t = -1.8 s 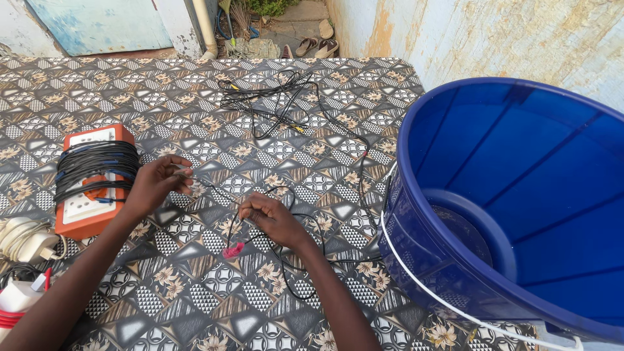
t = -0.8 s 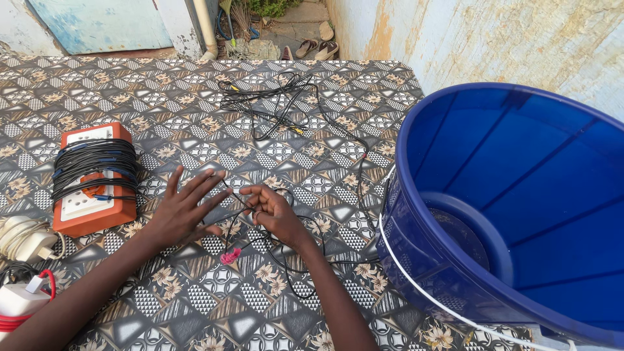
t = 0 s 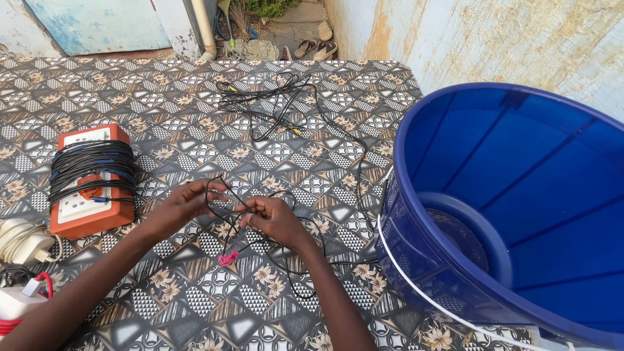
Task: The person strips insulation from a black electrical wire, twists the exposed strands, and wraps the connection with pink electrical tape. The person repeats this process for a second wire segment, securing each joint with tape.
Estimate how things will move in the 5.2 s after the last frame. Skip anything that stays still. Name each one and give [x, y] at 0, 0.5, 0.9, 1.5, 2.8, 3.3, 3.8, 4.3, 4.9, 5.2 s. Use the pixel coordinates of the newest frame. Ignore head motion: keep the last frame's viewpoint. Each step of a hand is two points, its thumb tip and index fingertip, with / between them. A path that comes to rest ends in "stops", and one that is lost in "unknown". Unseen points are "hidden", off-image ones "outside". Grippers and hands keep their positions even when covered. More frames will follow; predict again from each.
thin black wire: [240, 207] [243, 211] [242, 213] [240, 198] [256, 236] [257, 225] [251, 225] [245, 217] [241, 217] [238, 218]
pink tape: [228, 257] [228, 258] [228, 255] [224, 245] [241, 242] [238, 230] hidden hidden hidden [212, 238]
left hand: [211, 196]/[223, 191] [214, 236]/[221, 219] [186, 196]/[230, 213] [219, 198]/[218, 189] [178, 172]/[174, 169] [196, 180]/[212, 172] [248, 234]/[251, 215] [238, 221]/[237, 215] [229, 224]/[226, 226] [226, 228]/[226, 231]
right hand: [246, 219]/[239, 211] [252, 208]/[245, 206] [247, 210]/[246, 209] [251, 199]/[246, 196] [282, 237]/[270, 234] [276, 230]/[274, 223] [261, 224]/[260, 219] [258, 217]/[243, 212] [257, 216]/[240, 213] [253, 212]/[241, 211]

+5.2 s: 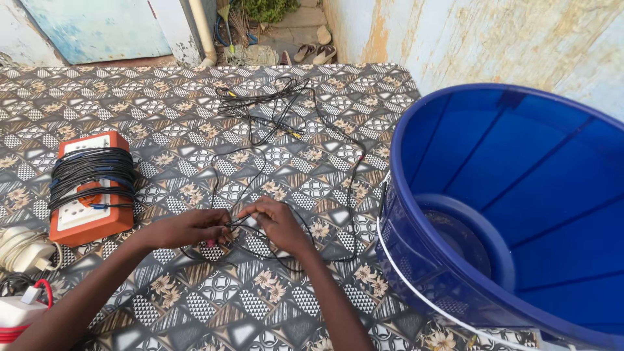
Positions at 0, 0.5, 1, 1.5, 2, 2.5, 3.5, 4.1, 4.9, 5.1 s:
thin black wire: [237, 222] [232, 231] [236, 229] [238, 228] [238, 219] [225, 202] [234, 216] [233, 213] [233, 216] [233, 218]
left hand: [225, 232]/[225, 235] [217, 237]/[218, 241] [213, 240]/[211, 241] [214, 239]/[211, 240] [220, 224]/[226, 224] [222, 220]/[223, 222] [223, 225]/[221, 225] [225, 228]/[227, 222] stops
right hand: [252, 216]/[240, 214] [250, 219]/[240, 226] [263, 214]/[253, 218] [276, 207]/[266, 212] [257, 213]/[261, 212] [238, 226]/[233, 207] [254, 222]/[245, 212] [233, 222]/[249, 218] [239, 222]/[255, 223] [239, 221]/[255, 223]

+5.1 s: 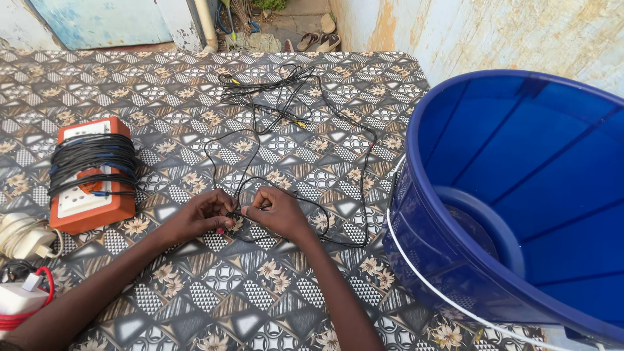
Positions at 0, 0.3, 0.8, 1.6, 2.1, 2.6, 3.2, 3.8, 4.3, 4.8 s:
thin black wire: [238, 209] [239, 207] [239, 205] [239, 212] [242, 216] [247, 217] [241, 202] [242, 196] [276, 179] [295, 171]
pink tape: [220, 230] [221, 229] [220, 225] [218, 232] hidden hidden [221, 210] [229, 198] [261, 184] [282, 176]
left hand: [229, 221]/[230, 212] [227, 221]/[236, 210] [223, 214]/[230, 208] [224, 224]/[229, 212] [226, 227]/[229, 222] [228, 225]/[238, 214] [226, 215]/[232, 196] [231, 212]/[224, 180] [175, 169]/[181, 165] [150, 159]/[152, 152]
right hand: [244, 212]/[260, 214] [248, 210]/[261, 212] [250, 204]/[262, 208] [268, 185]/[277, 194] [302, 171]/[308, 181] [302, 187]/[310, 172] [252, 209]/[252, 199] [259, 205]/[255, 192] [280, 184]/[283, 187] [307, 177]/[307, 178]

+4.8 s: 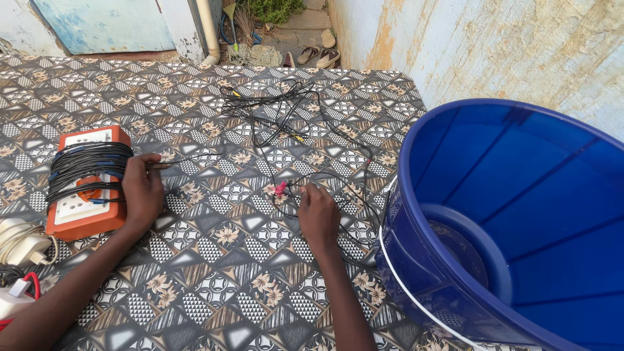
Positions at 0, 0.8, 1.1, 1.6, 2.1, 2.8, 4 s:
thin black wire: [293, 183] [246, 202] [243, 206] [246, 213] stops
pink tape: [281, 188] [246, 209] [235, 221] [234, 216] stops
left hand: [152, 168]/[154, 161] [232, 234]/[244, 212] [234, 232]/[240, 216] [232, 230]/[230, 208] [227, 226]/[230, 218] [228, 226]/[228, 219] [231, 226]/[234, 213]
right hand: [305, 190]/[305, 190] [261, 220]/[256, 212] [248, 223]/[248, 216] [245, 218]/[245, 210] [244, 220]/[242, 211] [241, 223]/[240, 217] [242, 222]/[242, 213]

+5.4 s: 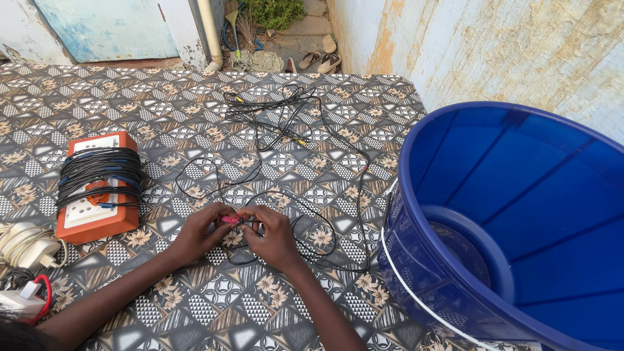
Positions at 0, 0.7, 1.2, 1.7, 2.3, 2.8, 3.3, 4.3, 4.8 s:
left hand: [231, 229]/[231, 212] [227, 221]/[228, 213] [229, 224]/[231, 221] [229, 227]/[234, 221] [225, 227]/[234, 217] [226, 221]/[233, 215] [229, 228]/[235, 209] [229, 232]/[234, 216] [224, 232]/[223, 224]
right hand: [245, 228]/[239, 211] [241, 227]/[235, 212] [239, 224]/[242, 213] [242, 222]/[241, 216] [246, 225]/[238, 214] [247, 221]/[242, 209] [243, 226]/[242, 212] [236, 226]/[241, 222] [235, 230]/[238, 227]

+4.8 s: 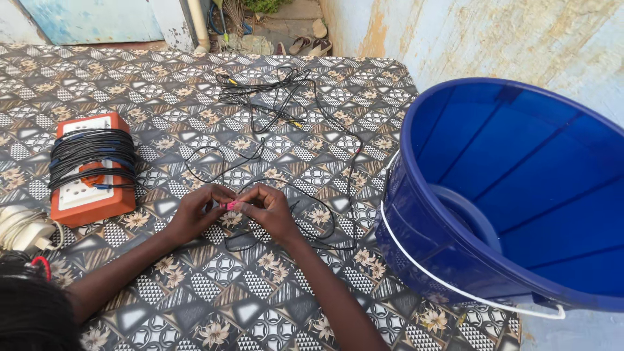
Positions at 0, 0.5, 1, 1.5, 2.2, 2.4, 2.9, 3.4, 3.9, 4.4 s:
pink tape: [231, 205] [232, 208] [236, 207] [236, 208] [238, 204] [240, 204] [242, 195] [242, 198] stops
right hand: [239, 207]/[241, 204] [241, 208]/[243, 207] [244, 205]/[246, 204] [244, 205]/[245, 204] [250, 200]/[252, 202] [252, 198]/[254, 200] [254, 193]/[258, 185] [242, 205]/[240, 194] [242, 202]/[245, 198] [242, 201]/[246, 198]

